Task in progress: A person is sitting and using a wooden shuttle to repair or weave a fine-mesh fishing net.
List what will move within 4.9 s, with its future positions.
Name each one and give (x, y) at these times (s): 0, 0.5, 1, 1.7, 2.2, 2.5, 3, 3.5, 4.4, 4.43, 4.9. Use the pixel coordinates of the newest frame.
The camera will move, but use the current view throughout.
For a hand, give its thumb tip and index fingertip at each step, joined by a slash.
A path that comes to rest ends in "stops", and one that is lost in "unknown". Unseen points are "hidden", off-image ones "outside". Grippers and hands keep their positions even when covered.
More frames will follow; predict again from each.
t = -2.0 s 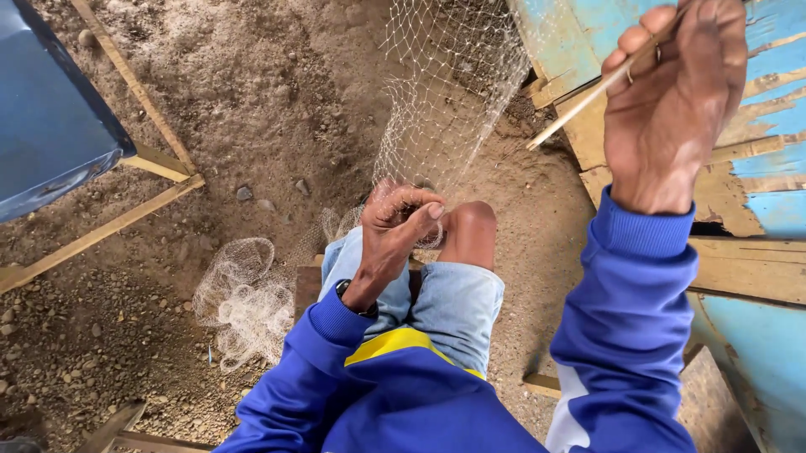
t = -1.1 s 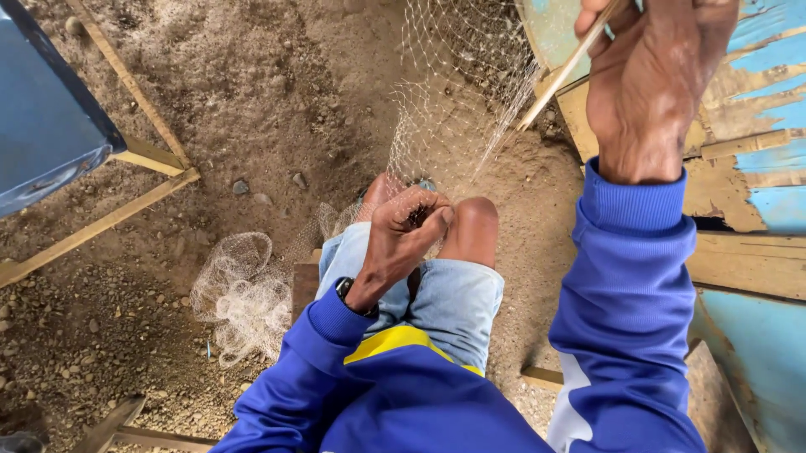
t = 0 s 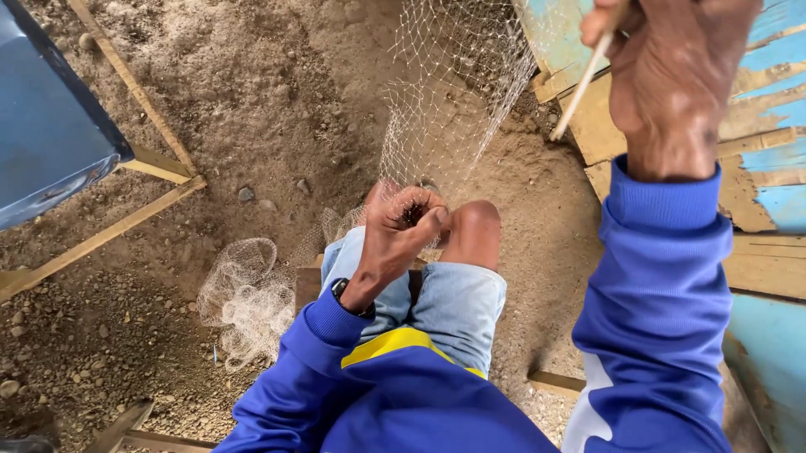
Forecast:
thin wooden netting shuttle: (592, 65) (583, 53) (644, 245) (530, 225) (470, 214) (470, 214) (482, 188) (543, 314) hidden hidden hidden
white fine-mesh fishing net: (446, 107) (435, 101) (429, 91) (443, 94) (452, 96) (450, 98) (464, 100) (461, 94) (468, 95) stops
left hand: (443, 208)/(444, 220) (433, 203)/(437, 216) (425, 187)/(425, 189) (422, 227)/(423, 212) (439, 205)/(451, 209) (436, 205)/(446, 211) (457, 203)/(461, 216) (462, 212)/(462, 207) (461, 214)/(464, 209) (462, 213)/(464, 209) (468, 216)/(467, 207)
right hand: outside outside (723, 192)/(719, 164) (396, 310)/(384, 293) (458, 211)/(463, 201) (460, 214)/(466, 205) (469, 211)/(472, 200) (580, 394)/(585, 381) (488, 208)/(494, 192) (484, 206)/(490, 191) (496, 193)/(494, 195)

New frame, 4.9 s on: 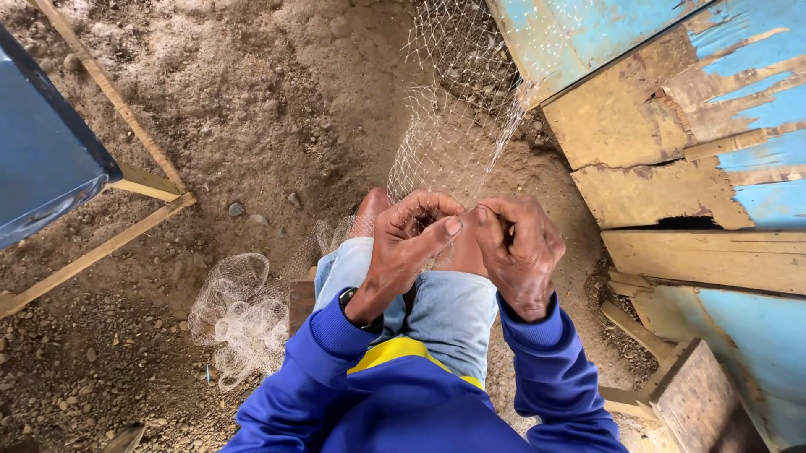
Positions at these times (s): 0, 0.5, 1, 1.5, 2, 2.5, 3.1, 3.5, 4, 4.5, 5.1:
thin wooden netting shuttle: hidden hidden hidden hidden hidden (673, 321) (671, 263) (549, 267) (508, 284) (512, 272) (507, 275)
white fine-mesh fishing net: (456, 111) (451, 113) (445, 113) (448, 114) (440, 112) (445, 114) (443, 112) (428, 99) (414, 109) (412, 119) (417, 113)
left hand: (458, 224)/(457, 215) (457, 215)/(459, 212) (446, 220)/(453, 225) (445, 212)/(453, 212) (444, 207)/(448, 204) (452, 210)/(455, 212) (448, 214)/(449, 221) (414, 187)/(424, 182) (407, 162)/(419, 163) (399, 175)/(408, 172) (404, 200)/(414, 195)
right hand: (485, 200)/(483, 202) (479, 202)/(475, 204) (472, 206)/(468, 208) (477, 209)/(473, 211) (541, 265)/(526, 233) (670, 345)/(662, 283) (717, 261)/(709, 262) (552, 249)/(539, 236) (504, 269)/(490, 256) (499, 265)/(490, 259) (474, 259)/(491, 267)

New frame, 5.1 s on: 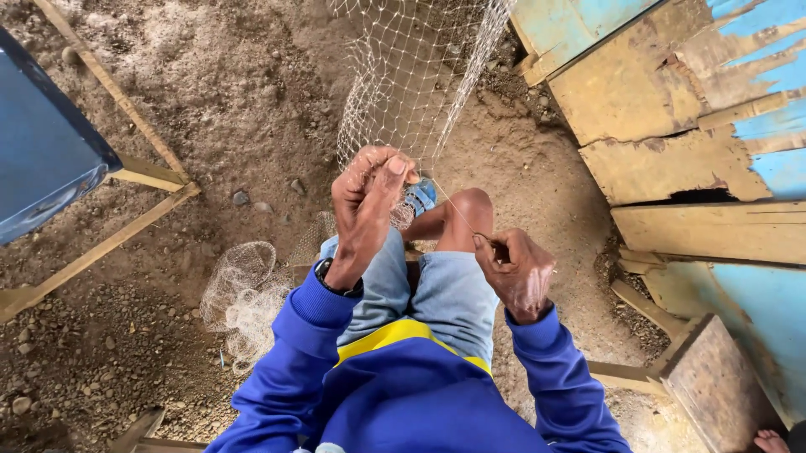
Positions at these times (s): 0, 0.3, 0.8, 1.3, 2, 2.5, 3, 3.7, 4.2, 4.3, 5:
thin wooden netting shuttle: (510, 252) (504, 243) (524, 218) (508, 136) (496, 85) (419, 255) hidden hidden hidden (450, 392) outside
white fine-mesh fishing net: (408, 83) (408, 84) (384, 80) (377, 84) (377, 85) (378, 82) (400, 95) (433, 129) (417, 134) (415, 137) (410, 136)
left hand: (398, 175)/(408, 169) (399, 182)/(407, 175) (378, 182)/(390, 179) (369, 186)/(382, 184) (373, 185)/(383, 185) (374, 189)/(390, 194) (389, 195)/(402, 199) (425, 229)/(428, 220) (421, 232)/(425, 231) (422, 236)/(425, 239) (422, 241)/(422, 245)
right hand: (475, 236)/(493, 244) (467, 225)/(488, 239) (527, 210)/(512, 196) (472, 147)/(461, 141) (454, 145)/(439, 139) (446, 268)/(424, 272) (621, 327)/(621, 295) (483, 357)/(474, 335) (454, 388)/(443, 363) (442, 400)/(427, 375) outside

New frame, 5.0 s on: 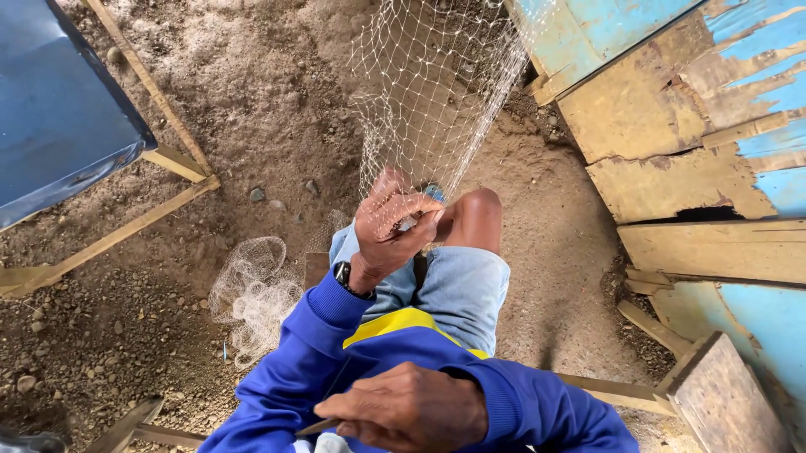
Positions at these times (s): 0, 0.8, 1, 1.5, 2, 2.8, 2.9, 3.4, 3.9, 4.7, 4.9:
thin wooden netting shuttle: (340, 419) (493, 188) (491, 192) (484, 191) (484, 190) (466, 309) (488, 346) (446, 362) (449, 347) (430, 343) (430, 343)
white fine-mesh fishing net: (431, 101) (454, 85) (454, 89) (449, 88) (449, 91) (451, 92) (450, 90) (463, 95) (462, 106) (470, 121) (474, 121)
left hand: (435, 201)/(436, 204) (453, 191)/(448, 196) (454, 192)/(448, 197) (452, 192)/(447, 195) (449, 194)/(445, 195) (458, 190)/(455, 191) (454, 190)/(455, 191) (462, 191)/(464, 195) (453, 200)/(456, 199) (470, 217)/(466, 217) (471, 216)/(469, 218)
right hand: (349, 430)/(319, 408) (498, 191)/(492, 183) (494, 192)/(485, 185) (487, 187)/(481, 183) (482, 186)/(479, 181) (463, 329)/(483, 316) (508, 363)/(499, 364) (426, 342)/(418, 348) (429, 324)/(421, 335) (413, 327)/(409, 334) (415, 327)/(411, 334)

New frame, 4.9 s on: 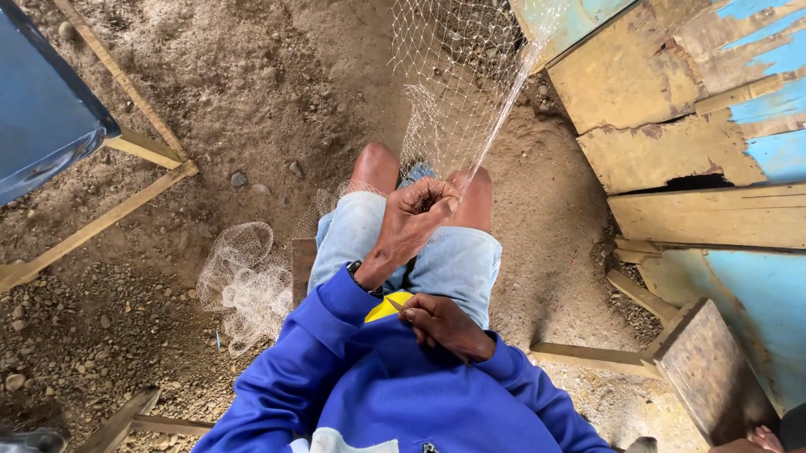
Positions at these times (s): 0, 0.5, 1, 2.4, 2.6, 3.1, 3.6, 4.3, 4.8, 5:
thin wooden netting shuttle: (422, 327) (431, 326) (462, 323) (533, 323) (511, 352) (339, 405) (400, 296) (474, 167) (440, 318) (472, 349)
white fine-mesh fishing net: (458, 96) (459, 98) (457, 100) (441, 91) (440, 86) (437, 83) (433, 71) (438, 75) (432, 68) (424, 66)
left hand: (459, 199)/(457, 201) (459, 199)/(459, 200) (458, 198)/(458, 198) (444, 186)/(447, 184) (447, 185)/(447, 178) (446, 190)/(445, 189) (441, 181)/(435, 181) (449, 187)/(443, 185) (439, 170)/(436, 168) (432, 164)/(433, 166)
right hand: (406, 312)/(403, 319) (414, 310)/(408, 317) (450, 310)/(441, 311) (526, 315)/(518, 298) (500, 352)/(484, 338) (343, 412)/(318, 402) (609, 80)/(609, 74) (475, 170)/(468, 160) (434, 330)/(446, 321) (498, 344)/(478, 337)

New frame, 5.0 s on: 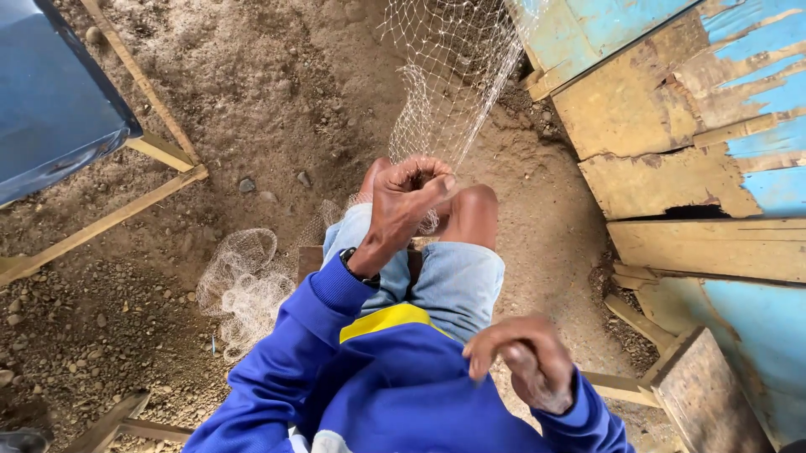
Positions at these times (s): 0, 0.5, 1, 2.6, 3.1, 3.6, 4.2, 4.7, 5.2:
thin wooden netting shuttle: (484, 359) (469, 293) (458, 243) hidden hidden (468, 209) (460, 221) hidden hidden
white fine-mesh fishing net: (448, 88) (429, 78) (431, 88) (439, 94) (421, 79) (417, 78) (419, 80) (415, 82) (424, 90)
left hand: (450, 179)/(451, 182) (436, 165)/(442, 156) (428, 171)/(439, 166) (439, 194)/(440, 187) (428, 175)/(435, 167) (431, 165)/(430, 169) (406, 147)/(413, 150) (400, 165)/(400, 168) (422, 184)/(427, 177)
right hand: (510, 354)/(489, 347) (515, 338)/(492, 321) (448, 216)/(451, 207) unknown

